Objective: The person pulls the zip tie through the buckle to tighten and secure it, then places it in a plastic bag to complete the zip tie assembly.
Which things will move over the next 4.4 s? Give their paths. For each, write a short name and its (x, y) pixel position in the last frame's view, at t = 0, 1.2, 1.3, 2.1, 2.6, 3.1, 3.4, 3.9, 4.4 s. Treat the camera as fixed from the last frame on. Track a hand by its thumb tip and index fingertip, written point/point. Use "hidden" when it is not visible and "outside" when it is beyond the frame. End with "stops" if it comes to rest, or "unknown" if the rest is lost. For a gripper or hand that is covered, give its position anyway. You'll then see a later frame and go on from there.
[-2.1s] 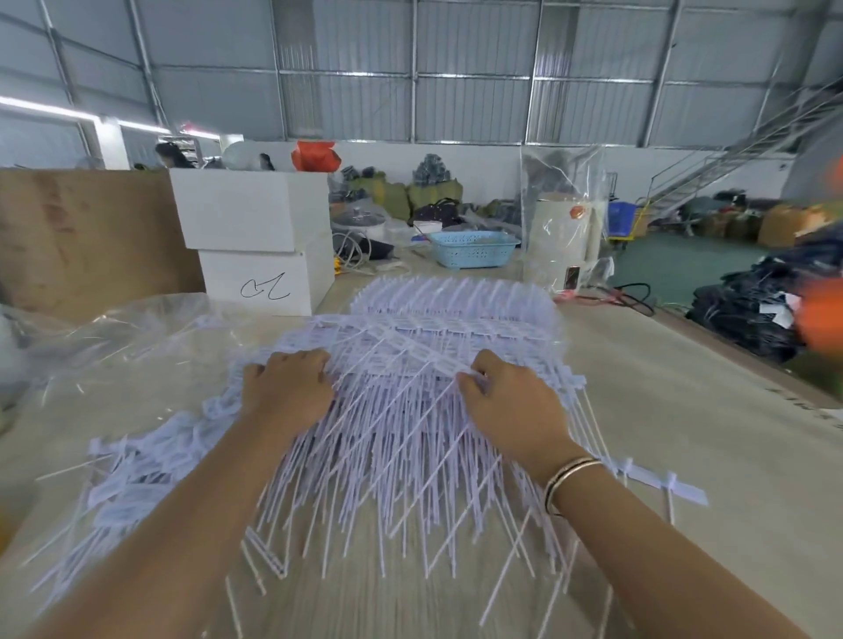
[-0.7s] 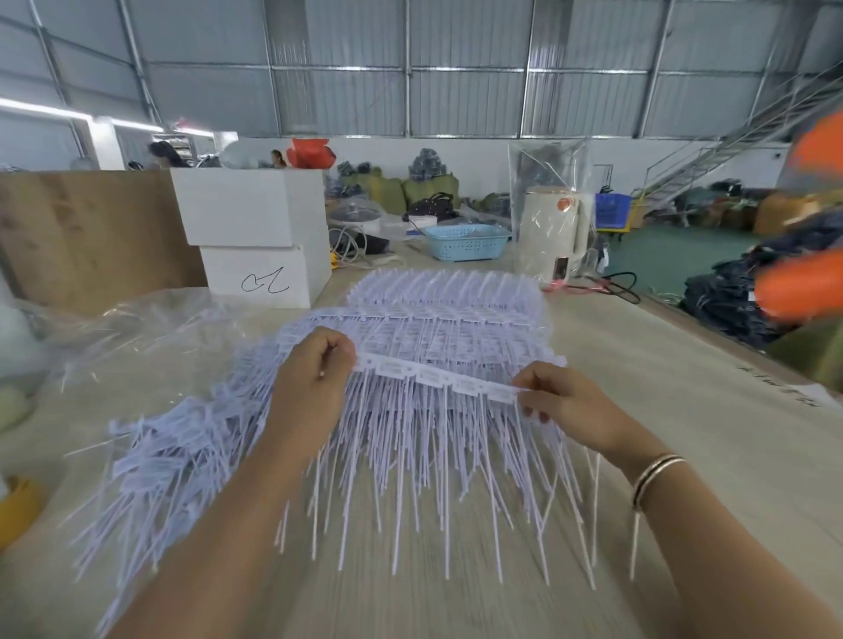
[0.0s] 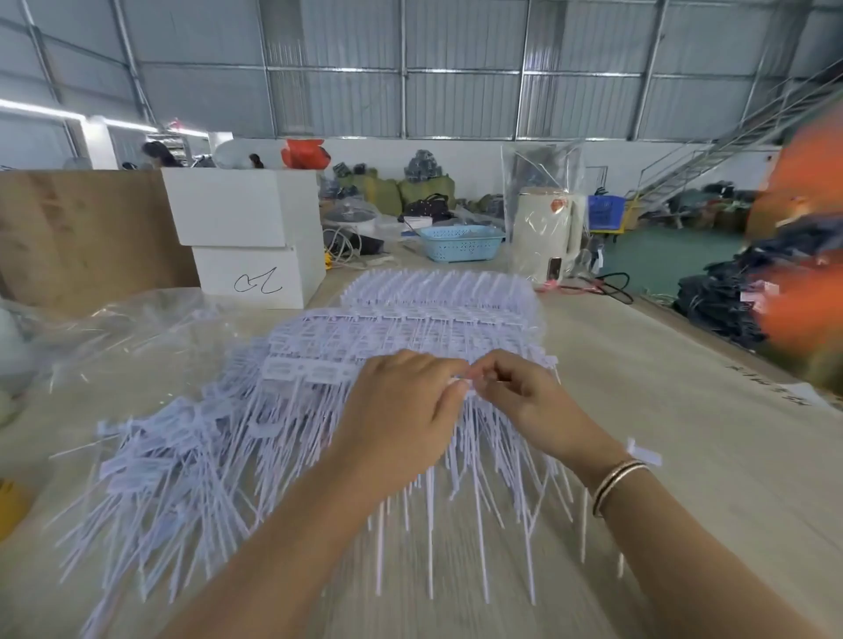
strip of white zip ties: (375, 382) (340, 413) (332, 413) (329, 398) (310, 395) (320, 407) (311, 404) (327, 400) (317, 394)
bunch of separated white zip ties: hidden hidden (458, 412) (440, 415) (452, 415) (457, 414) (477, 415) (445, 419) (450, 428)
left hand: (460, 373)/(471, 361) (427, 387)/(435, 409) (420, 383)/(430, 404) (399, 395)/(421, 359) (411, 378)/(406, 397) (411, 372)/(406, 406) (397, 378)/(405, 406) (405, 389)/(415, 374) (404, 385)/(410, 404)
right hand: (473, 378)/(466, 383) (434, 401)/(431, 426) (436, 393)/(425, 416) (411, 399)/(417, 417) (427, 390)/(430, 415) (428, 386)/(428, 415) (453, 373)/(462, 414) (418, 394)/(444, 423) (420, 394)/(424, 433)

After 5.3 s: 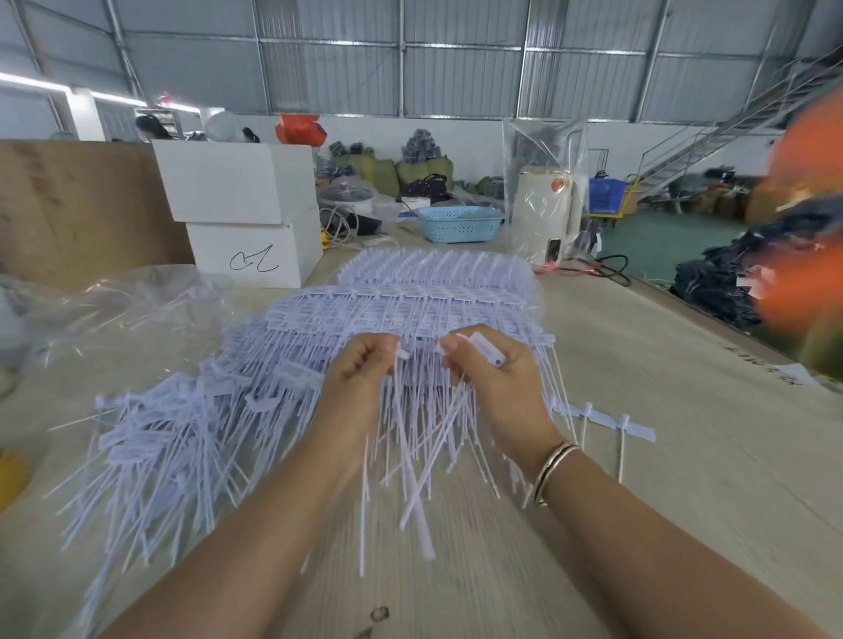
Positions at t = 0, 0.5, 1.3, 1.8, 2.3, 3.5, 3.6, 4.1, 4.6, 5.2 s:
strip of white zip ties: (314, 382) (330, 382) (330, 385) (368, 377) (348, 400) (365, 408) (361, 409) (376, 393) (341, 418) (339, 414)
bunch of separated white zip ties: (468, 382) (439, 389) (446, 409) (466, 377) (447, 401) (455, 430) (451, 423) (462, 397) (446, 417) (454, 424)
left hand: (391, 340)/(401, 350) (401, 362)/(419, 328) (416, 365)/(407, 394) (372, 327)/(393, 354) (426, 357)/(427, 360) (419, 371)/(409, 403) (415, 365)/(422, 393) (379, 332)/(409, 371) (413, 381)/(421, 352) (408, 370)/(416, 388)
right hand: (442, 339)/(444, 368) (413, 365)/(417, 372) (423, 378)/(434, 405) (447, 339)/(455, 358) (419, 370)/(434, 386) (424, 392)/(436, 413) (421, 383)/(428, 401) (446, 351)/(441, 366) (419, 382)/(426, 385) (421, 383)/(447, 398)

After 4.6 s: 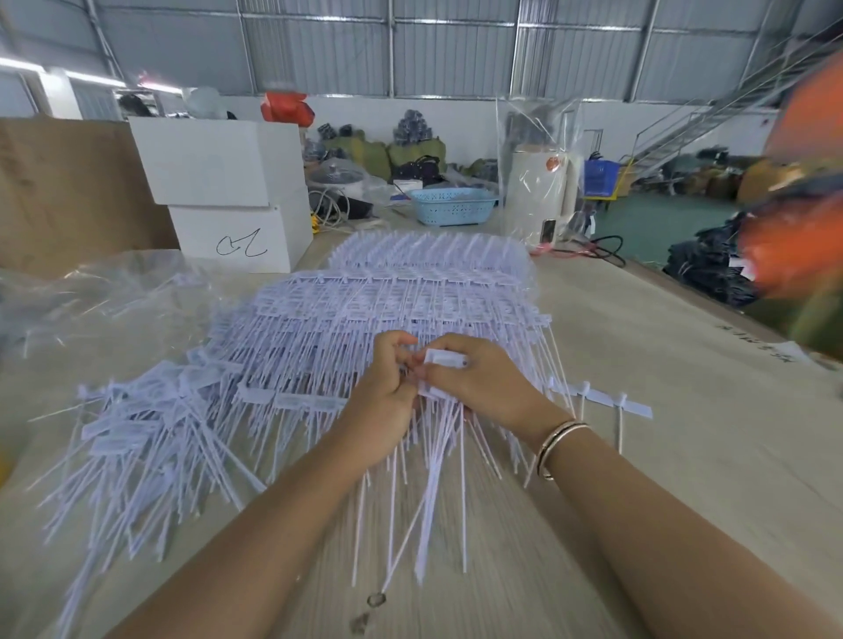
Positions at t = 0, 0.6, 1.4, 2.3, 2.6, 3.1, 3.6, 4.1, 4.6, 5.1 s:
strip of white zip ties: (336, 404) (333, 401) (369, 368) (387, 394) (394, 395) (396, 393) (390, 371) (400, 387) (404, 395) (402, 373)
bunch of separated white zip ties: (443, 402) (452, 408) (455, 386) (461, 419) (463, 420) (451, 392) (473, 403) (465, 406) (467, 423) (449, 399)
left hand: (408, 366)/(417, 336) (403, 355)/(412, 373) (371, 317)/(394, 348) (405, 368)/(384, 401) (414, 367)/(400, 397) (403, 328)/(419, 363) (389, 353)/(396, 382) (409, 365)/(415, 374) (423, 365)/(421, 380) (411, 335)/(412, 362)
right hand: (415, 367)/(422, 370) (417, 368)/(443, 383) (433, 332)/(454, 340) (422, 394)/(437, 399) (421, 396)/(430, 403) (421, 345)/(432, 356) (435, 361)/(443, 365) (424, 369)/(445, 370) (420, 397)/(434, 402) (412, 353)/(432, 369)

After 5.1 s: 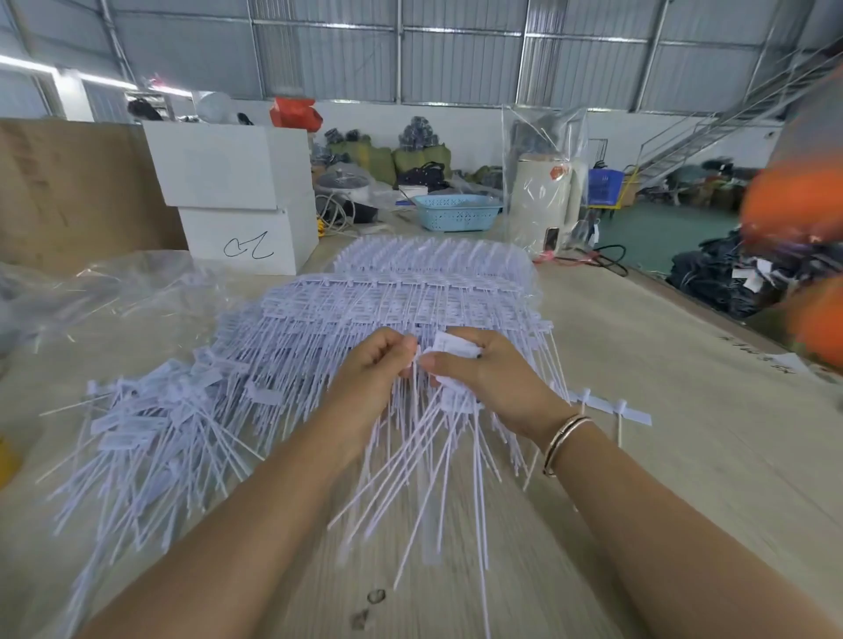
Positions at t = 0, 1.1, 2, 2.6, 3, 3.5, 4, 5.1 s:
strip of white zip ties: (406, 375) (410, 386) (363, 386) hidden hidden hidden hidden hidden
bunch of separated white zip ties: (452, 402) (463, 416) (457, 399) (436, 411) (429, 392) (400, 378) (371, 361) (173, 398)
left hand: (415, 338)/(417, 364) (411, 363)/(407, 384) (372, 322)/(367, 344) (442, 308)/(444, 326) (461, 362)/(474, 365) (426, 359)/(435, 349) (383, 332)/(383, 321) (302, 315)/(332, 311)
right hand: (417, 356)/(435, 372) (426, 379)/(425, 383) (428, 342)/(433, 358) (422, 305)/(433, 324) (449, 295)/(423, 296) (436, 303)/(426, 288) (370, 403)/(374, 433) (270, 408)/(237, 419)

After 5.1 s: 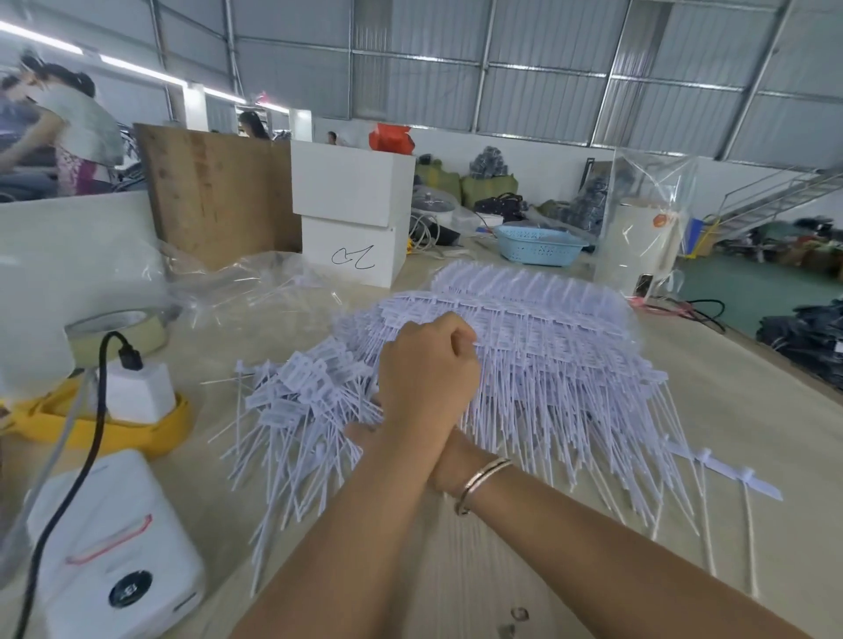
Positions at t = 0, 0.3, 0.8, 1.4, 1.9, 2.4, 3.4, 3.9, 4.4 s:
strip of white zip ties: hidden (479, 339) (491, 338) (524, 339) (518, 338) (536, 346) (515, 358) stops
left hand: (450, 332)/(474, 332) (451, 346)/(465, 340) (437, 391)/(438, 372) (477, 369)/(471, 352) (467, 384)/(472, 386) (462, 382)/(464, 368) (559, 390)/(543, 399) (546, 380)/(535, 414) (547, 408)/(563, 423)
right hand: (398, 413)/(372, 418) (496, 333)/(480, 338) (522, 340)/(515, 330) (539, 386)/(518, 377) (606, 396)/(605, 373) (611, 385)/(621, 377) (564, 428)/(575, 442) (549, 408)/(539, 429) (595, 390)/(612, 430)

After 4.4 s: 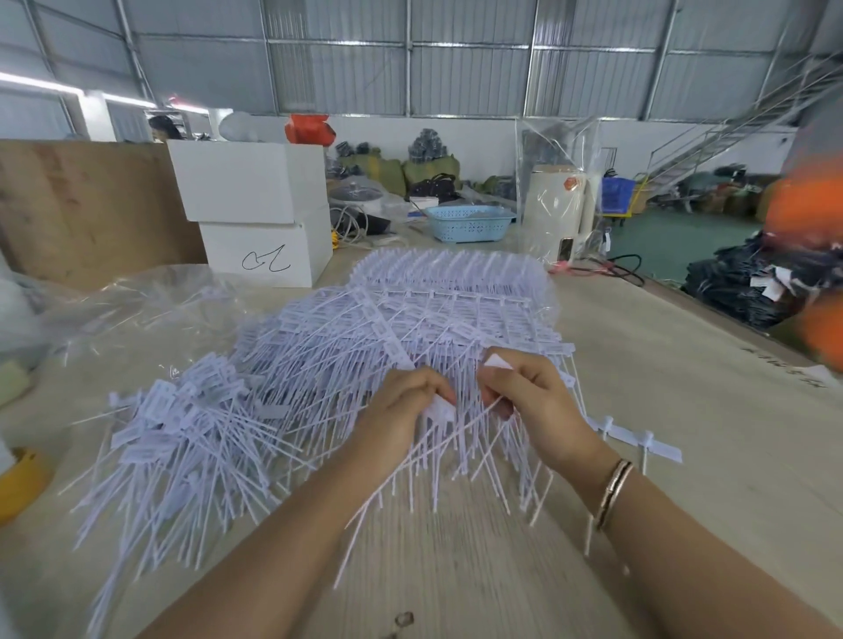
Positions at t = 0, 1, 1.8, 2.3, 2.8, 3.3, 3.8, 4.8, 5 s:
small bunch of white zip ties: (490, 382) (469, 396) (480, 407) (485, 391) (471, 390) (469, 404) (461, 405) (494, 386) (501, 390)
left hand: (436, 391)/(452, 403) (445, 394)/(447, 391) (466, 360)/(448, 370) (440, 332)/(442, 359) (449, 352)/(471, 358) (441, 355)/(464, 375) (439, 357)/(438, 381) (401, 363)/(408, 370) (413, 387)/(413, 392)
right hand: (473, 366)/(489, 405) (456, 374)/(466, 396) (454, 392)/(481, 401) (460, 362)/(463, 387) (443, 381)/(462, 382) (448, 403)/(455, 410) (440, 390)/(476, 409) (476, 366)/(487, 382) (481, 372)/(487, 379)

